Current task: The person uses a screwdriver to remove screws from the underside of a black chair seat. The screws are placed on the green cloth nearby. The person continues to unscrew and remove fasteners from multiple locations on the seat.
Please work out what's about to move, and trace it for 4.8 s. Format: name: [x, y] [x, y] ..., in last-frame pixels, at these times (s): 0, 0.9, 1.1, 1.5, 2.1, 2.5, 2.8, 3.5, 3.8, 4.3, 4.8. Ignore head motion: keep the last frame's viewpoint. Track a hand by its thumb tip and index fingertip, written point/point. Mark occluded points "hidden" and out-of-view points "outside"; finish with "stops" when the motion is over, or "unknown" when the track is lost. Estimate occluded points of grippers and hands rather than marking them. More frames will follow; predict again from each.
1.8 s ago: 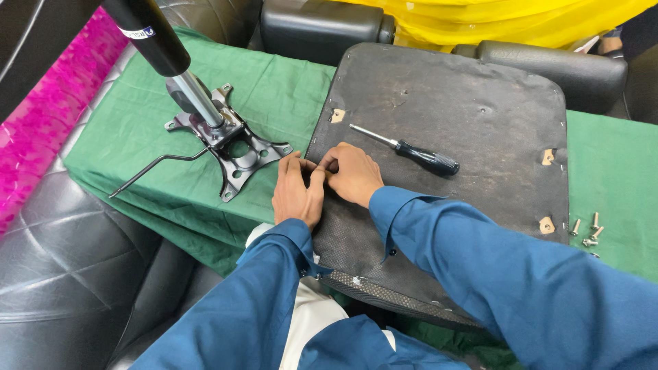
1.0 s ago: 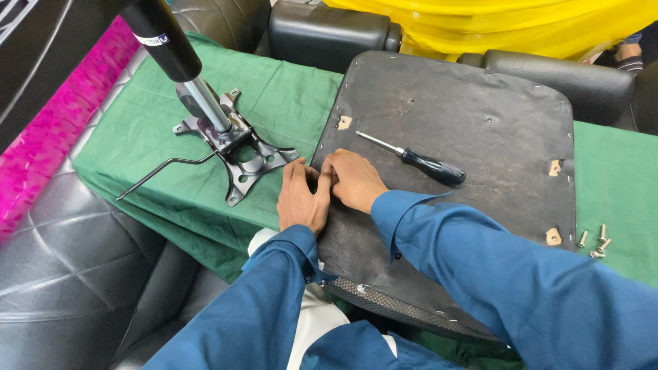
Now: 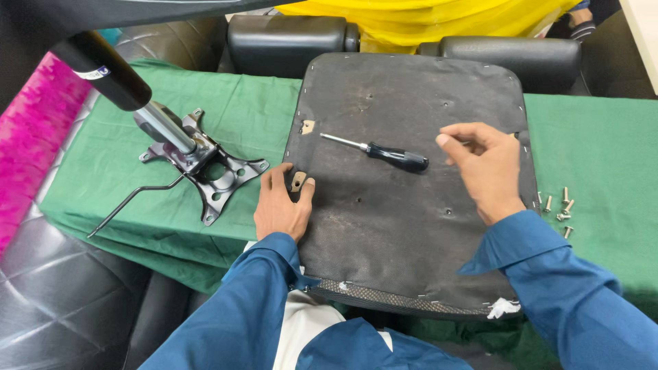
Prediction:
black-handled screwdriver: [378, 153] [378, 153] [378, 153] [379, 154] [403, 158] [394, 175] [365, 189] [340, 206] [349, 206] [335, 221] [326, 223]
small silver screw: [399, 183] [539, 202] [551, 210] stops
left hand: [310, 182]/[289, 166] [316, 190]/[287, 163] [316, 191]/[288, 164] [316, 194]/[287, 162] [302, 214]/[275, 179] [291, 224]/[279, 190] [288, 229]/[279, 197] [285, 253]/[272, 217] [288, 260]/[280, 229] [285, 257]/[283, 230] [281, 255]/[269, 223]
right hand: [441, 142]/[444, 133] [542, 200]/[550, 189] [483, 156]/[488, 144] [397, 176]/[408, 157] [415, 141]/[420, 140] [397, 151]/[417, 110] [370, 159]/[380, 131] [335, 188]/[344, 147] [347, 176]/[363, 136] [331, 195]/[347, 148] [325, 194]/[335, 151]

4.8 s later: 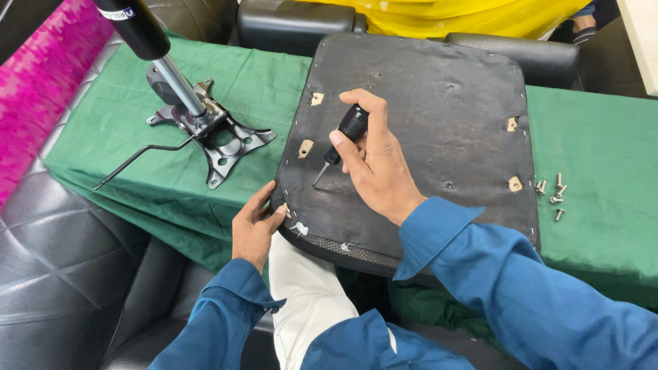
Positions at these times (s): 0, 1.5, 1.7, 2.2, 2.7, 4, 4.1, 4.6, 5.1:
black-handled screwdriver: [339, 146] [294, 177] [290, 178] [287, 178] [285, 181] [286, 177] [289, 179] [292, 174] [287, 174]
right hand: [335, 136]/[347, 95] [286, 176]/[287, 139] [277, 183]/[274, 148] [268, 185]/[262, 137] [269, 184]/[272, 148] [286, 177]/[274, 138] [293, 172]/[278, 143] [298, 170]/[287, 138] [288, 161]/[275, 138]

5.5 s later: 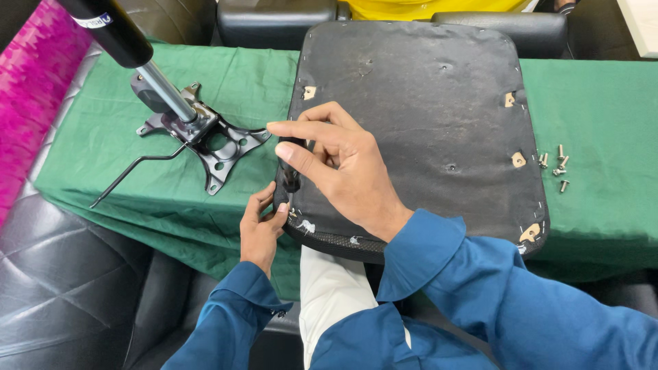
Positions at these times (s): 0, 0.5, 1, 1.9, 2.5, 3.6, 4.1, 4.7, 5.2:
right hand: [284, 152]/[273, 128] [285, 152]/[272, 137] [287, 152]/[282, 135] [306, 137]/[282, 121] [304, 133]/[286, 115] [288, 134]/[282, 120] [294, 136]/[280, 129] [289, 134]/[275, 120] [292, 137]/[282, 123]

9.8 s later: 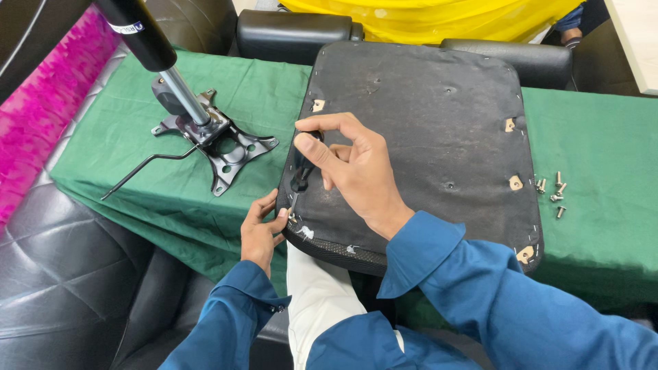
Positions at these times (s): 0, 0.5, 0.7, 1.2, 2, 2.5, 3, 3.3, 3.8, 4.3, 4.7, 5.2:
right hand: [301, 143]/[298, 128] [311, 135]/[295, 129] [297, 144]/[293, 125] [309, 138]/[299, 130] [305, 136]/[298, 122] [305, 142]/[302, 122] [312, 135]/[306, 124] [312, 137]/[302, 117] [311, 141]/[305, 124] [316, 135]/[310, 116] [314, 137]/[309, 121] [311, 141]/[305, 119]

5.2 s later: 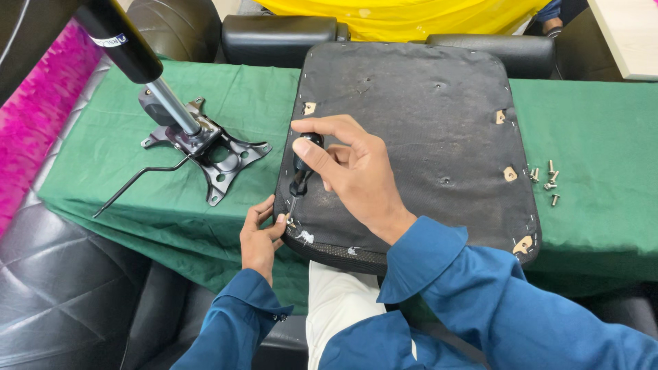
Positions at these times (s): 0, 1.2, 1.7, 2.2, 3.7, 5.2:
left hand: [284, 218]/[274, 198] [282, 219]/[273, 199] [283, 220]/[274, 199] [283, 219]/[272, 198] [290, 231]/[286, 217] [294, 231]/[286, 221]

